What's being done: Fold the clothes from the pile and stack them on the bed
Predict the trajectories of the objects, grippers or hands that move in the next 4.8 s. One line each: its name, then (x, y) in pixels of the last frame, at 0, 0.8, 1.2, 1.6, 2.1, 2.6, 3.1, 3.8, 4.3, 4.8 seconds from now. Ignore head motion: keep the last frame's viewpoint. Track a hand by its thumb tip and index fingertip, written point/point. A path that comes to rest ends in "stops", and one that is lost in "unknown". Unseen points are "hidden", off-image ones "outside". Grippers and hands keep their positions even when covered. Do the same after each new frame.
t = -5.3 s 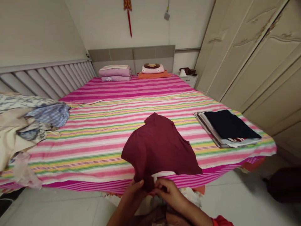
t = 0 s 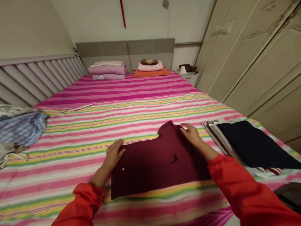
maroon T-shirt: (161, 162) (164, 167) (163, 167) (164, 166) (162, 166) (167, 161) (180, 161) (181, 163) (186, 162) (164, 165)
left hand: (123, 149)/(124, 142) (120, 161)/(123, 163) (123, 165)/(125, 167) (150, 161)/(150, 151) unknown
right hand: (181, 129)/(178, 125) (195, 143)/(191, 142) (188, 151)/(190, 151) (176, 146)/(174, 139) (170, 156)/(170, 143) (152, 164)/(152, 149) (167, 150)/(156, 146) (178, 151)/(175, 152) (163, 159)/(158, 151) (194, 161)/(194, 154)

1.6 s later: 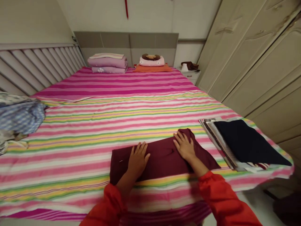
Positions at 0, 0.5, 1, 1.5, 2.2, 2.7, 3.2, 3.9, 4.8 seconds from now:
maroon T-shirt: (161, 158) (159, 158) (164, 154) (177, 153) (177, 155) (182, 154) (160, 157) (159, 160) (156, 153)
right hand: (173, 140)/(172, 134) (167, 149)/(167, 137) (150, 155)/(151, 141) (164, 143)/(154, 140) (175, 144)/(172, 145) (160, 150)/(156, 144) (189, 154)/(190, 148) (184, 134)/(183, 134) (195, 147)/(192, 141)

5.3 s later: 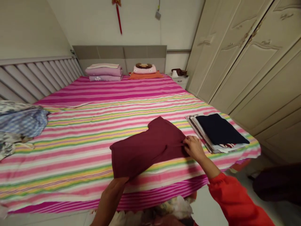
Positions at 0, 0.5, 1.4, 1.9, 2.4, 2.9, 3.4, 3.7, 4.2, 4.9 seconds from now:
maroon T-shirt: (150, 147) (155, 156) (151, 160) (152, 156) (152, 153) (152, 154) (152, 151) (152, 153) (152, 150) (154, 150)
left hand: (124, 185)/(128, 179) (135, 188)/(138, 186) (117, 144)/(115, 143) (113, 129)/(110, 131) (124, 127)/(123, 123) (138, 131)/(137, 127) (133, 137)/(133, 132) (140, 144)/(139, 139) (125, 150)/(123, 143) (126, 161)/(123, 152)
right hand: (187, 146)/(183, 145) (205, 171)/(199, 164) (167, 123)/(169, 118) (169, 110)/(172, 110) (165, 113)/(166, 111) (166, 127)/(165, 122) (164, 133)/(162, 128) (161, 140)/(159, 134) (171, 141)/(171, 135) (174, 151)/(175, 142)

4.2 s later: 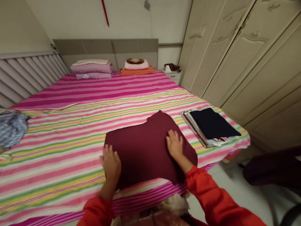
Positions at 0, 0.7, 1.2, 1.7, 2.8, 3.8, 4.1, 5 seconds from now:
maroon T-shirt: (147, 149) (148, 150) (149, 149) (152, 149) (146, 139) (145, 139) (146, 140) (144, 144)
left hand: (118, 152)/(116, 145) (120, 164)/(117, 155) (109, 178)/(104, 168) (118, 180)/(114, 185) (106, 157)/(110, 154) (126, 154)/(128, 146) (118, 151)/(120, 143) (115, 132)/(116, 133)
right hand: (166, 139)/(165, 133) (170, 149)/(169, 140) (194, 155)/(198, 148) (187, 172)/(186, 170) (179, 126)/(177, 129) (160, 145)/(157, 137) (165, 135)/(161, 131) (163, 119)/(161, 118)

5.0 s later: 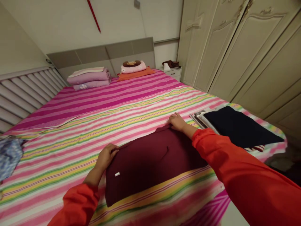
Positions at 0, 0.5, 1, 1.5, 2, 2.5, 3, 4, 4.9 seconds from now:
maroon T-shirt: (153, 160) (156, 163) (160, 160) (158, 158) (161, 158) (159, 159) (157, 160) (161, 159) (148, 167)
left hand: (118, 150)/(119, 149) (116, 168)/(119, 166) (148, 151)/(148, 143) (136, 151)/(136, 151) (135, 152)/(135, 149) (141, 155)/(139, 147) (125, 163)/(124, 153) (151, 160)/(150, 149) (150, 149)/(152, 151)
right hand: (172, 126)/(169, 125) (190, 137)/(185, 138) (156, 144)/(152, 138) (180, 133)/(170, 130) (184, 129)/(183, 126) (170, 140)/(169, 134) (172, 140)/(171, 133) (187, 142)/(189, 143) (152, 177)/(148, 155)

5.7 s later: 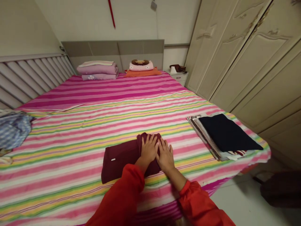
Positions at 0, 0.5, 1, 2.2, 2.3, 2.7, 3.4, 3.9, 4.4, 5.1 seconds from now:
maroon T-shirt: (134, 154) (140, 155) (133, 155) (136, 155) (135, 155) (136, 157) (137, 154) (120, 160) (116, 164) (121, 165)
left hand: (158, 143)/(158, 136) (135, 138)/(140, 135) (158, 143)/(159, 135) unknown
right hand: (156, 151)/(157, 140) (156, 150)/(161, 138) (161, 149)/(158, 140) (160, 147)/(159, 139) (160, 147)/(159, 139) (160, 147)/(159, 139) (158, 148)/(158, 149) (117, 154)/(129, 135) (123, 168)/(121, 163) (125, 153)/(126, 142)

